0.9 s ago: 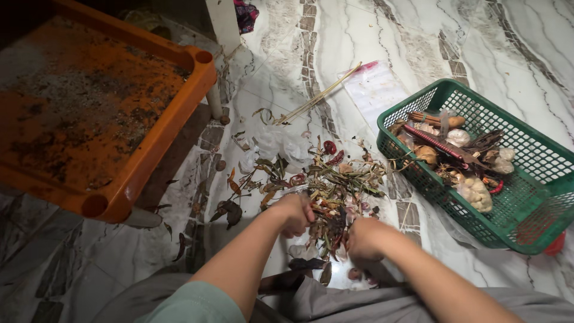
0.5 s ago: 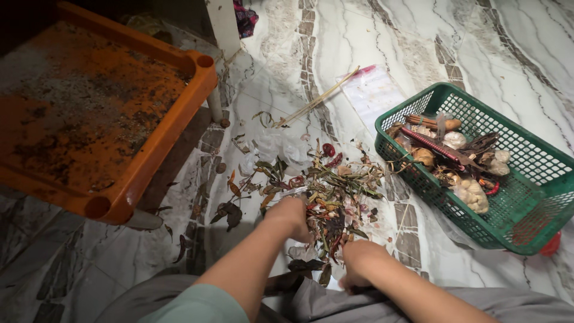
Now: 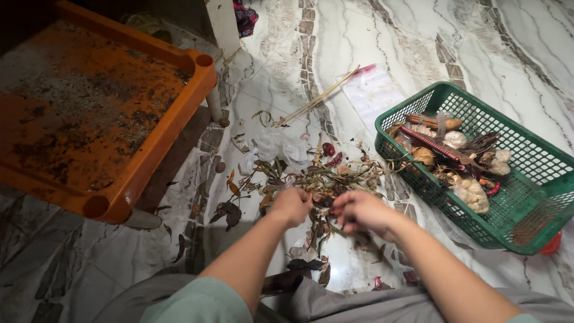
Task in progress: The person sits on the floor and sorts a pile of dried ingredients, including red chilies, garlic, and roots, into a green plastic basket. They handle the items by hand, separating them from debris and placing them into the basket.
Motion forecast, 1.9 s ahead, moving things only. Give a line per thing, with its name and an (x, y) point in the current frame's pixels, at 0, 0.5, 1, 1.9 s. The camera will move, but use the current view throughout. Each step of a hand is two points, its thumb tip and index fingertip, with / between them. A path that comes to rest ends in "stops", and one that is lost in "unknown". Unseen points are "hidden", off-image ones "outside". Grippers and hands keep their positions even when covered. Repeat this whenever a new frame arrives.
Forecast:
small brownish bulb: (339, 210) (346, 183) (455, 154) hidden
left hand: (311, 207)/(308, 204) (344, 189)/(345, 187) (455, 151)/(454, 156) (462, 182)/(469, 177)
right hand: (345, 215)/(337, 209) (348, 184)/(347, 186) (462, 148)/(459, 161) (491, 157)/(486, 172)

